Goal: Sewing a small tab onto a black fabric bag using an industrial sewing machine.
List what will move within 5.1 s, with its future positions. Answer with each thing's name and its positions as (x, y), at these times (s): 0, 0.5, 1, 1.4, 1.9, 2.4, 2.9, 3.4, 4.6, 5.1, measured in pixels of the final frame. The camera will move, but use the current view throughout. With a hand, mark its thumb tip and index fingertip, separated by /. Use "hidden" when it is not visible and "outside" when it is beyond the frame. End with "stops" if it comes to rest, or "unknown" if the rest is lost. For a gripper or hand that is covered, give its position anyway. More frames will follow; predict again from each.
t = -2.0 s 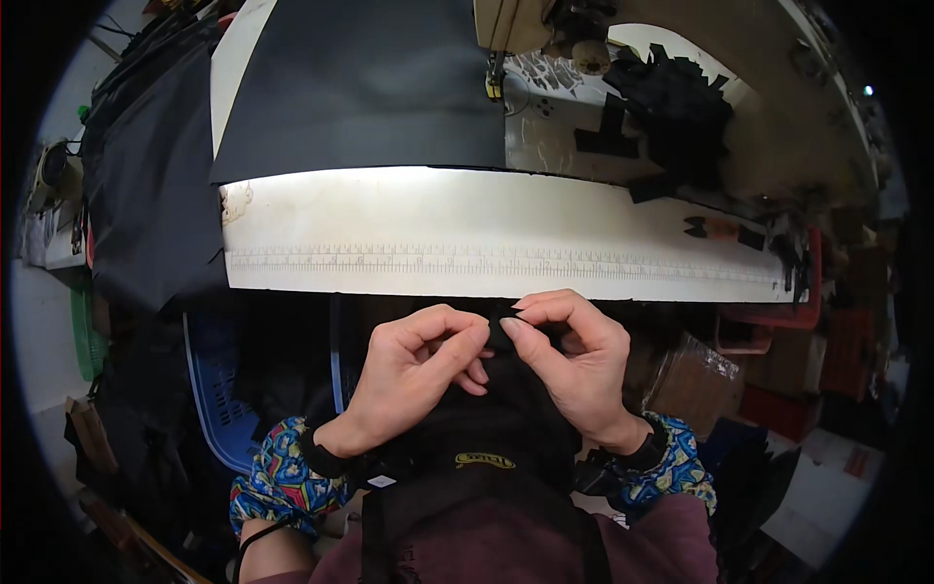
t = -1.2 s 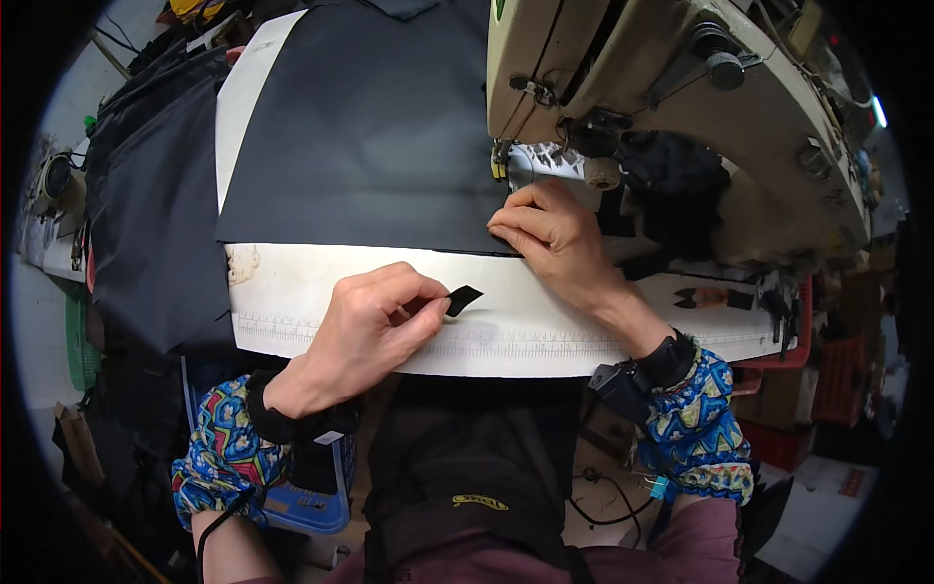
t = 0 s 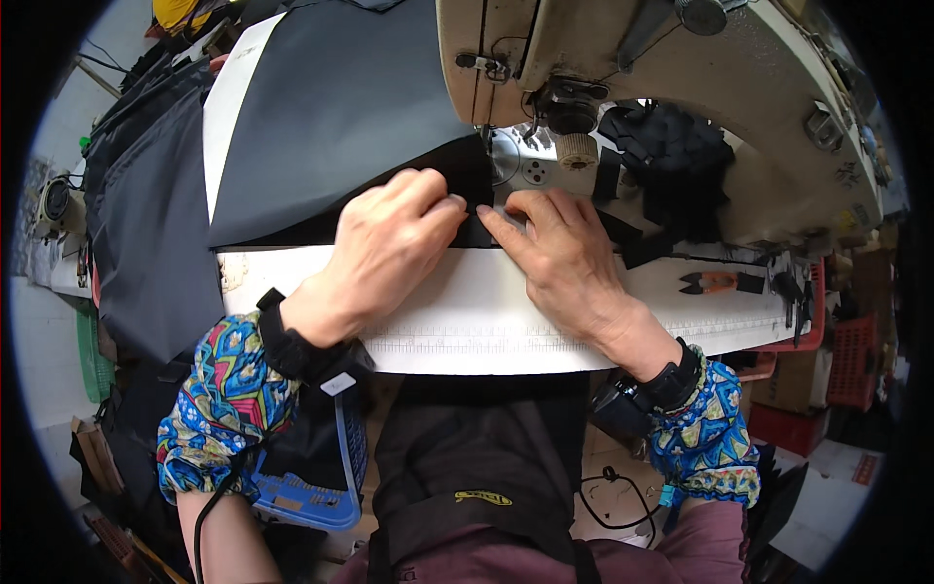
black fabric bag: (350, 117) (340, 123) (344, 78) (344, 68) (291, 78) (204, 164) (232, 313) (281, 273) (333, 289) (353, 269)
left hand: (446, 229)/(457, 211) (428, 237)/(456, 212) (441, 171)/(466, 148) (453, 159)/(479, 137) (370, 107)/(384, 92) (149, 352)/(138, 330) (209, 441)/(211, 424) (309, 323)/(310, 282) (450, 226)/(440, 215) (460, 169)/(453, 164)
right hand: (524, 243)/(490, 209) (538, 257)/(506, 224) (776, 288)/(786, 257) (779, 295)/(785, 265) (590, 320)/(584, 289) (318, 320)/(295, 269) (310, 334)/(287, 290) (395, 379)/(377, 343) (506, 292)/(481, 259) (538, 237)/(489, 204)

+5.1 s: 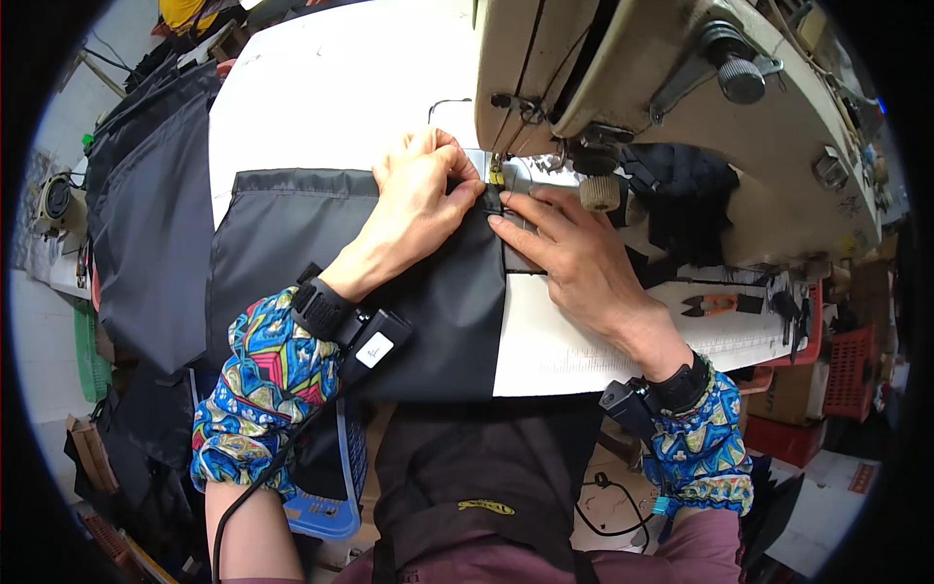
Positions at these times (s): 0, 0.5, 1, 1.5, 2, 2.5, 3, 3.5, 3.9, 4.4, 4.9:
black fabric bag: (365, 285) (368, 262) (362, 255) (352, 281) (358, 382) (351, 371) (349, 302) (345, 264) (346, 224) (353, 176) (357, 142)
small black webbing tab: (638, 258) (638, 258) (638, 258) (638, 258) (638, 258) (638, 258) (638, 258) (638, 258) (638, 258) (638, 258) (506, 337)
left hand: (472, 188)/(465, 183) (469, 190)/(474, 165) (472, 263)/(497, 225) (468, 416)/(476, 327) (418, 519)/(437, 508) (457, 498)/(461, 468) (483, 347)/(488, 299) (478, 303)/(489, 259) (471, 267)/(478, 228) (434, 315)/(472, 284) (436, 266)/(464, 239)
right hand: (547, 258)/(501, 225) (651, 274)/(627, 233) (763, 313)/(769, 282) (472, 414)/(481, 407) (470, 492)/(469, 490) (486, 513)/(470, 503) (479, 514)/(462, 503) (491, 467)/(476, 456) (501, 405)/(483, 391) (551, 310)/(543, 282) (514, 382)/(510, 350)

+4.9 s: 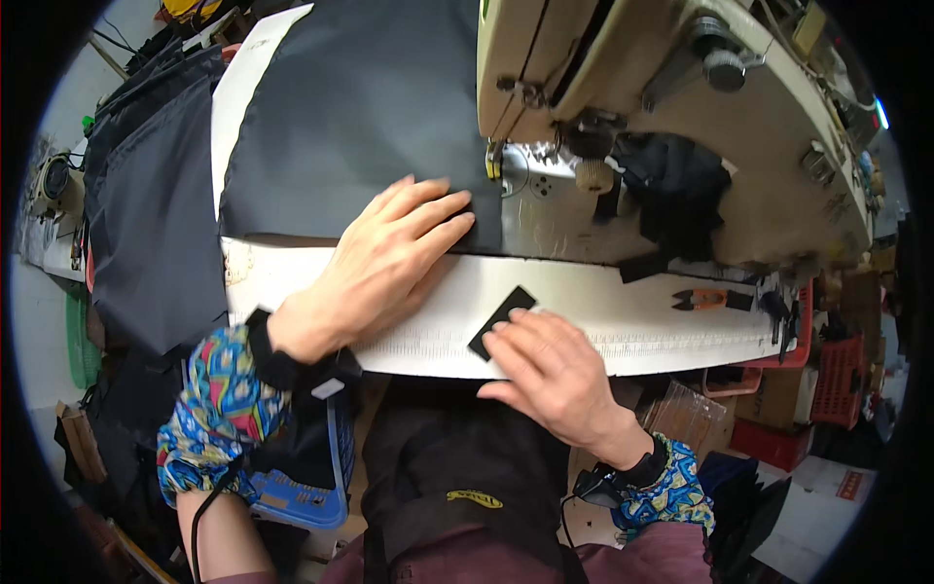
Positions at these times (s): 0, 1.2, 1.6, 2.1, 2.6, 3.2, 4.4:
black fabric bag: (362, 124) (360, 136) (355, 130) (363, 123) (373, 125) (358, 83) (287, 5)
small black webbing tab: (501, 321) (464, 362) (439, 307) (479, 211) hidden hidden hidden
left hand: (434, 250)/(462, 224) (444, 371)/(449, 363) (419, 314)/(422, 306) (455, 222)/(471, 206) (429, 226)/(457, 194) (455, 197)/(477, 174) (240, 171)/(221, 145)
right hand: (507, 368)/(504, 336) (500, 354)/(497, 335) (489, 234)/(490, 224) (528, 220)/(517, 203) (534, 253)/(502, 220) (769, 289)/(778, 258) (682, 311)/(678, 283)

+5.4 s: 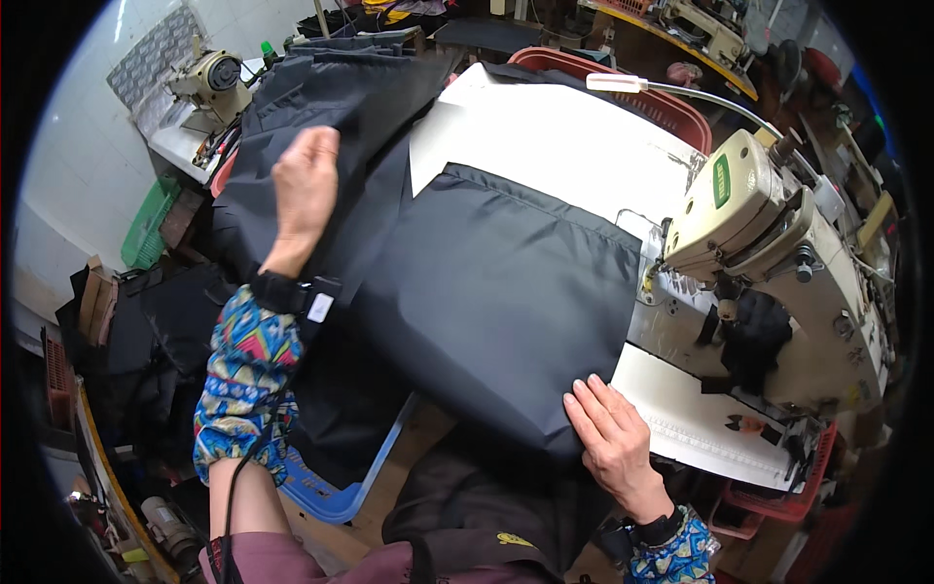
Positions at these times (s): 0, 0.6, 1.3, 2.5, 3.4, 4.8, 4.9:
black fabric panel: (504, 307) (559, 315) (606, 337) hidden hidden hidden hidden
black fabric panel: (343, 168) (431, 279) (492, 306) (518, 319) (513, 296) (501, 356) (499, 363)
left hand: (322, 131)/(325, 134) (347, 262)/(353, 218) (578, 271)/(584, 257) (596, 327)/(598, 316) (620, 257)/(619, 245) (471, 535)/(503, 511) (466, 522)/(499, 512)
right hand: (586, 422)/(569, 398) (563, 421)/(542, 386) (578, 426)/(575, 387) (608, 415)/(608, 376) (666, 347)/(647, 314) (507, 504)/(511, 522) (507, 502)/(512, 525)

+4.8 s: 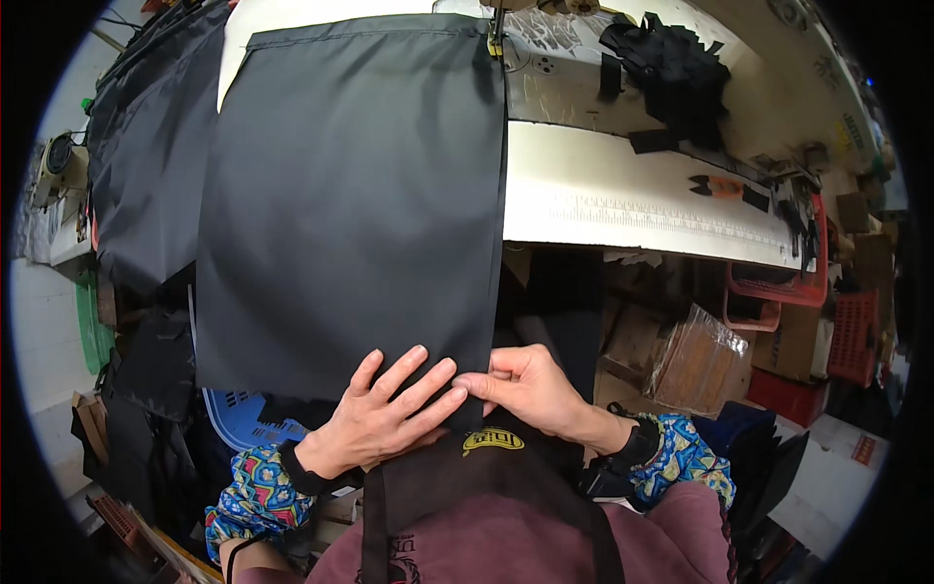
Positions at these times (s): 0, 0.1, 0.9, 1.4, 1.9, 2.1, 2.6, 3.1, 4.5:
small black webbing tab: (610, 77) (610, 77) (610, 77) (610, 77) (610, 77) (610, 77) (614, 81) (507, 225) (497, 253)
black fabric panel: (358, 212) (355, 220) (351, 188) (358, 132) (364, 85) (361, 80) (365, 41) (371, 52) (371, 52)
left hand: (446, 431)/(462, 390) (432, 417)/(459, 392) (482, 278)/(493, 218) (490, 192)/(496, 145) (471, 225)/(487, 161) (436, 245)/(481, 197) (439, 141)/(477, 117) (469, 282)/(471, 275) (483, 266)/(496, 263)
right hand: (461, 380)/(480, 399) (457, 378)/(481, 402) (493, 412)/(474, 398) (508, 341)/(490, 329) (525, 242)/(508, 225) (523, 208)/(504, 190) (623, 138)/(623, 108) (523, 290)/(505, 263) (512, 300)/(520, 277)

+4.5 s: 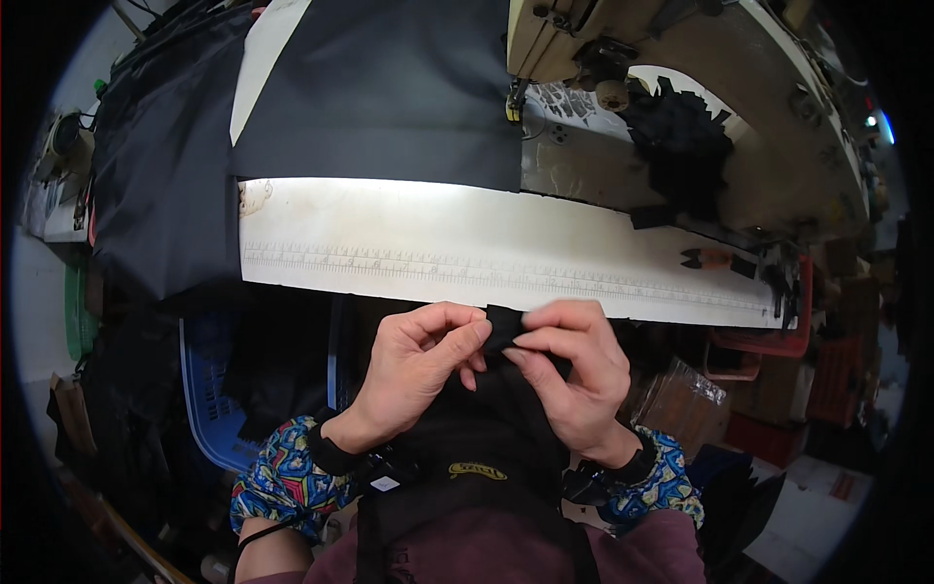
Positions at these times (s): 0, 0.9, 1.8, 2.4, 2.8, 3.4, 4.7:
small black webbing tab: (501, 327) (455, 246) (485, 213) (508, 157) hidden hidden hidden
black fabric panel: hidden hidden hidden (345, 159) (488, 179) hidden hidden
black fabric panel: (387, 95) (391, 79) (387, 75) (390, 55) (387, 67) (389, 48) (280, 99)
left hand: (482, 327)/(493, 323) (436, 254)/(439, 256) (457, 223)/(459, 214) (485, 170)/(496, 154) (448, 154)/(474, 111) (465, 149)/(491, 133) (204, 191)/(194, 169)
right hand: (506, 360)/(517, 342) (524, 190)/(517, 163) (513, 153)/(508, 151) (553, 198)/(520, 164) (546, 197)/(525, 167) (774, 258)/(778, 224) (338, 346)/(298, 312)

